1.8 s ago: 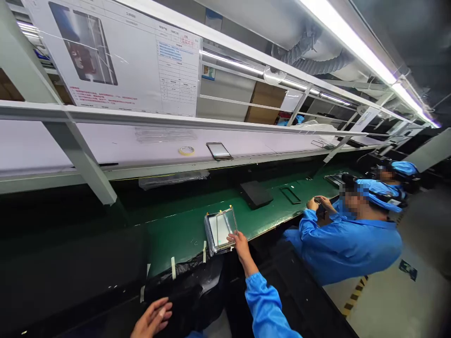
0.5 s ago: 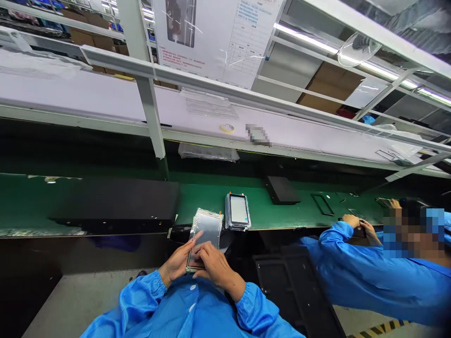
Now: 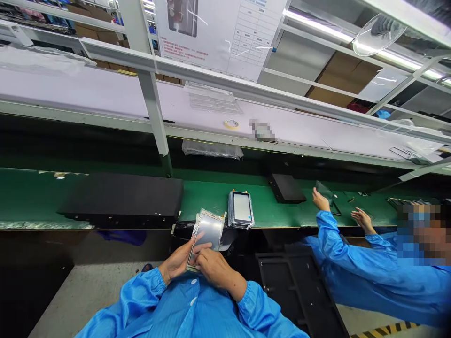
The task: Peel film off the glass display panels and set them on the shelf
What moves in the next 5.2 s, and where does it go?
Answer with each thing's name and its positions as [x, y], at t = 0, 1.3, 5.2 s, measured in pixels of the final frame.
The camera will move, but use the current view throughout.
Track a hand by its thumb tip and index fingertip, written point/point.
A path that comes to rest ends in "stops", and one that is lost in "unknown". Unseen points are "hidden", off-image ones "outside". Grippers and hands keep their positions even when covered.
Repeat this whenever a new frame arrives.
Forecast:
black-bordered glass panel: [206, 241] [198, 253] [269, 131]
left hand: [197, 240]/[203, 235] [188, 253]/[194, 251] unknown
right hand: [197, 269]/[198, 266] [217, 230]/[216, 234] [273, 150]/[271, 145]

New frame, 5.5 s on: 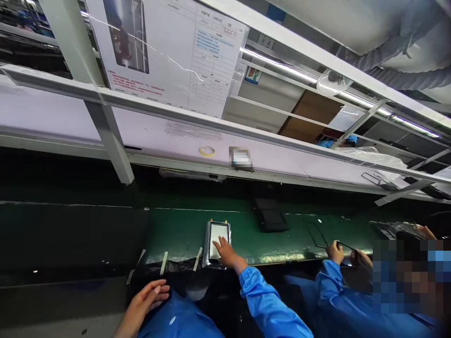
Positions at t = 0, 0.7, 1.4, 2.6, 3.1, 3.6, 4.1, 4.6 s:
black-bordered glass panel: [219, 241] [219, 241] [219, 240] [221, 238] [237, 244] [177, 266] [162, 280] [140, 311]
clear protective film: hidden hidden hidden hidden [237, 243] [179, 262] [165, 276] [187, 254]
left hand: [160, 281]/[167, 281] [143, 296]/[153, 295] [139, 297]/[149, 293] [138, 309]/[147, 304] [179, 277]/[184, 276] [170, 265]/[183, 258] [153, 273]/[166, 263] [130, 328]/[153, 292]
right hand: [222, 258]/[214, 240] [221, 259]/[212, 247] [214, 262]/[207, 250] [217, 255]/[220, 240] [245, 261]/[244, 255] [177, 306]/[186, 277] [151, 326]/[157, 314] [213, 245]/[217, 246]

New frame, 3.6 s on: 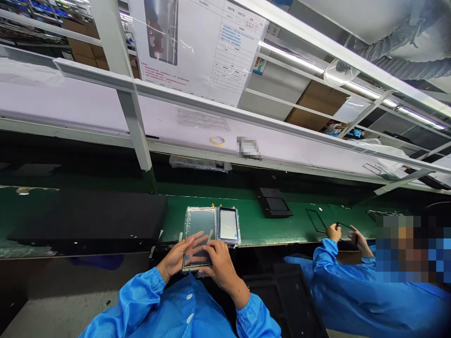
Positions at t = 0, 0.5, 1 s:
black-bordered glass panel: [199, 238] [187, 249] [175, 268]
clear protective film: [199, 237] [188, 247] [206, 229]
left hand: [193, 237]/[202, 234] [180, 244]/[187, 238] [168, 280]/[180, 258]
right hand: [201, 270]/[206, 248] [181, 284]/[185, 275] [230, 221]/[232, 224]

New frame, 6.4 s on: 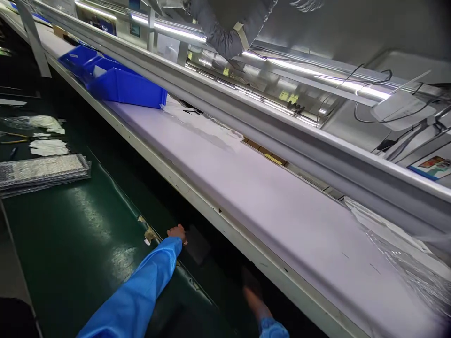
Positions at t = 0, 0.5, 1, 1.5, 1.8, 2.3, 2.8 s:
gray LCD display module: [197, 245] [203, 246] [101, 320] hidden hidden hidden outside
dark LCD display module: hidden [257, 285] outside hidden hidden hidden hidden
left hand: [184, 243]/[180, 231] [193, 233]/[191, 231] [117, 251]/[116, 252] outside unknown

